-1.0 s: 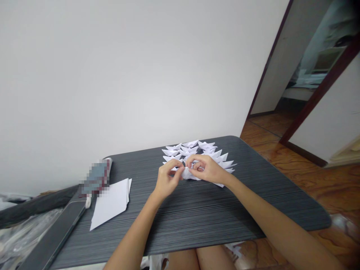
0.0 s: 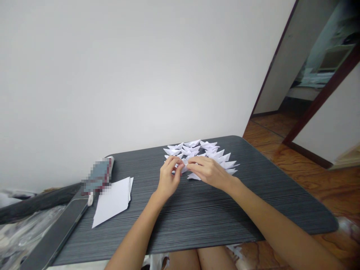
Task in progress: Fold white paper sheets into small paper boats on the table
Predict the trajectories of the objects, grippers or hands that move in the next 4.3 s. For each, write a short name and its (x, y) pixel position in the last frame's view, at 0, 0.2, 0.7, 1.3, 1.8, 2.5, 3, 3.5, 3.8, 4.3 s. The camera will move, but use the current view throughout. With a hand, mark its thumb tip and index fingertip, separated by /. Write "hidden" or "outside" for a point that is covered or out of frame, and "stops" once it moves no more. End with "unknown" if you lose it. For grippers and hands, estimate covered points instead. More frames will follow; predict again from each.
white folded paper boat: (185, 167) (185, 166) (188, 175) (191, 179) (187, 163) (184, 164) (187, 162) stops
left hand: (183, 165)/(185, 167) (184, 166)/(187, 167) (191, 174)/(192, 171) (192, 175)/(190, 174) (182, 163)/(182, 164) (178, 160)/(178, 161) (181, 165)/(187, 162) (184, 169)/(187, 168) stops
right hand: (192, 169)/(187, 171) (194, 169)/(188, 172) (193, 172)/(192, 175) (195, 173)/(194, 176) (197, 162)/(191, 163) (195, 168)/(185, 168) (197, 165)/(191, 168) (194, 168)/(189, 169) (193, 168)/(191, 170) (191, 166)/(194, 167)

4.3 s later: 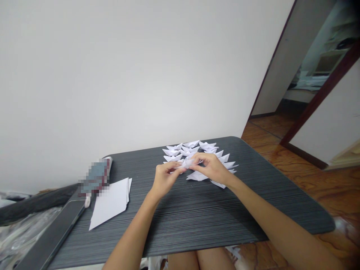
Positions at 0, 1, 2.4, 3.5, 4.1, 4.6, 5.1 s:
white folded paper boat: (187, 163) (186, 170) (186, 164) (186, 161) (183, 165) (170, 173) (172, 180)
left hand: (186, 169)/(186, 169) (189, 174)/(182, 167) (176, 163)/(177, 157) (179, 163)/(179, 165) (175, 163)/(176, 166) (160, 172)/(164, 175) (166, 180)/(166, 185)
right hand: (190, 167)/(194, 168) (189, 172)/(196, 170) (195, 162)/(192, 151) (194, 160)/(192, 159) (193, 165)/(187, 164) (183, 175)/(176, 179) (182, 174)/(181, 178)

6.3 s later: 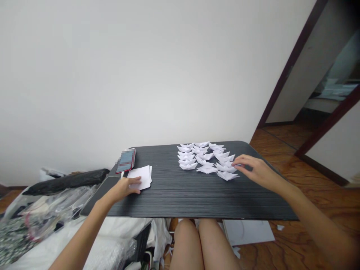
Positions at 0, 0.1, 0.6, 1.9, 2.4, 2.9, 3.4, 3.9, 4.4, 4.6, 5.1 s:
white paper sheet: (140, 177) (140, 177) (139, 177) (187, 148) (187, 166) (182, 163) (185, 156) (194, 158) (199, 153) (197, 151) (199, 159)
white paper sheet: hidden hidden hidden (185, 145) (186, 144) (175, 146) (141, 176) stops
left hand: (140, 191)/(142, 184) (139, 187)/(142, 184) (138, 172)/(139, 173) (186, 155)/(187, 154) (179, 154)/(180, 157) (174, 154)/(174, 156) (138, 178)/(136, 180) (186, 155)/(187, 154) (193, 153)/(192, 156) (190, 152)/(190, 153) (193, 159)/(195, 159)
right hand: (235, 167)/(231, 167) (235, 169)/(232, 169) (211, 179)/(208, 181) (188, 156)/(188, 156) (192, 152)/(193, 153) (187, 158)/(188, 159) (194, 153)/(193, 156) (196, 150)/(195, 150) (204, 147)/(202, 145) (204, 150)/(201, 149) (207, 154)/(203, 154)

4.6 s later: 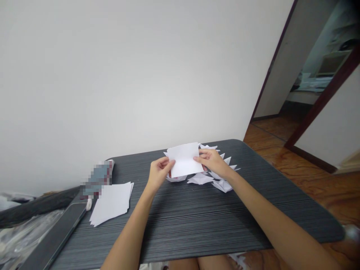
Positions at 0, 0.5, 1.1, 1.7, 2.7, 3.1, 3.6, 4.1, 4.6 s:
white paper sheet: (185, 160) (188, 171) (186, 176) (189, 180) (188, 182) (186, 179) (178, 175) (179, 166) (189, 185)
left hand: (176, 162)/(177, 163) (180, 172)/(183, 171) (192, 169)/(196, 174) (184, 169)/(186, 169) (182, 168)/(184, 170) (178, 166)/(180, 168) (168, 161)/(170, 162) (166, 160)/(165, 155) (186, 174)/(184, 178)
right hand: (193, 158)/(190, 156) (197, 162)/(193, 164) (194, 165)/(190, 161) (191, 166)/(189, 168) (189, 165)/(189, 165) (185, 173)/(189, 174) (187, 189)/(189, 191) (184, 171)/(187, 178) (189, 177)/(193, 186)

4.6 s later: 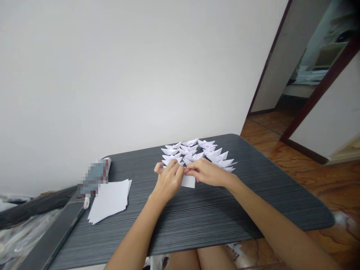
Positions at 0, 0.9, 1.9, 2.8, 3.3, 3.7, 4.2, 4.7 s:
white paper sheet: (186, 180) (187, 166) (186, 168) (190, 174) (190, 174) (190, 172) (188, 173) (184, 160)
left hand: (183, 170)/(182, 174) (182, 165)/(182, 166) (180, 163)/(182, 158) (185, 170)/(185, 158) (185, 167)/(184, 172) (188, 167)/(189, 172) (180, 163)/(182, 174) (179, 163)/(179, 153)
right hand: (187, 173)/(190, 181) (189, 157)/(187, 152) (190, 162)/(184, 164) (185, 167)/(184, 169) (185, 168)/(183, 170) (186, 163)/(185, 167) (186, 160)/(183, 165) (185, 160)/(182, 152)

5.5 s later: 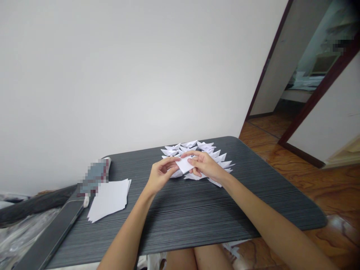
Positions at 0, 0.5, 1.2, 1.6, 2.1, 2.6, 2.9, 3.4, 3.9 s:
white paper sheet: (185, 164) (185, 164) (181, 159) (185, 164) (187, 166) (187, 169) (187, 169) (186, 171) (184, 166)
left hand: (179, 168)/(181, 161) (180, 170)/(180, 160) (177, 165)/(178, 163) (179, 165)/(180, 164) (180, 165)/(181, 165) (182, 167)/(184, 172) (184, 168)/(187, 174) (183, 166)/(183, 174) (178, 169)/(183, 167)
right hand: (187, 161)/(180, 157) (187, 159)/(180, 157) (185, 164)/(184, 163) (187, 159)/(187, 160) (188, 160)/(192, 162) (187, 163)/(193, 165) (187, 162)/(192, 165) (184, 166)/(183, 155) (187, 159)/(183, 164)

